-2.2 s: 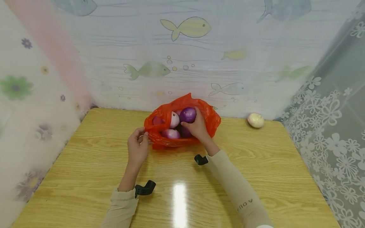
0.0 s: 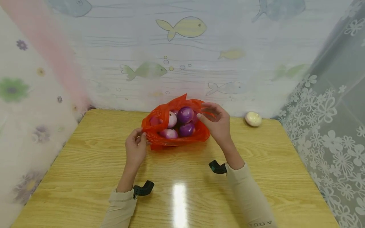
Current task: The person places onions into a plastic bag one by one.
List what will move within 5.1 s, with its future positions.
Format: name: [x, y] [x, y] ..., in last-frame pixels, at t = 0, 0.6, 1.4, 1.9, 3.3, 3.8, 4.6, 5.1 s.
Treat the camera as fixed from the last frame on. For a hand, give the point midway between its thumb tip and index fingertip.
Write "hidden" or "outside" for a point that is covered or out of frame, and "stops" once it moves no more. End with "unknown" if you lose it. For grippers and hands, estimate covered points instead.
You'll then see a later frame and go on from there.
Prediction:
white onion: [253, 119] [253, 119] [253, 119] [254, 119] [253, 119] [255, 116] [235, 111] [200, 117]
right hand: [199, 110] [228, 115] [248, 123] [256, 121] [253, 118] [254, 116] [234, 113] [200, 119]

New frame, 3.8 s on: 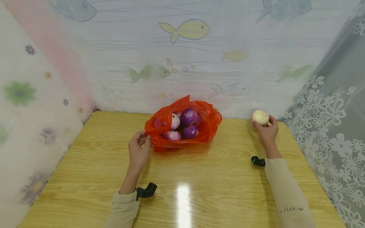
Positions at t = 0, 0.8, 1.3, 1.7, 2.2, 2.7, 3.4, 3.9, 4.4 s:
white onion: [260, 118] [239, 113] [203, 120] [177, 126] [172, 128] [176, 125] stops
right hand: [259, 117] [238, 114] [203, 121] [177, 126] [170, 128] [175, 124] [177, 124] stops

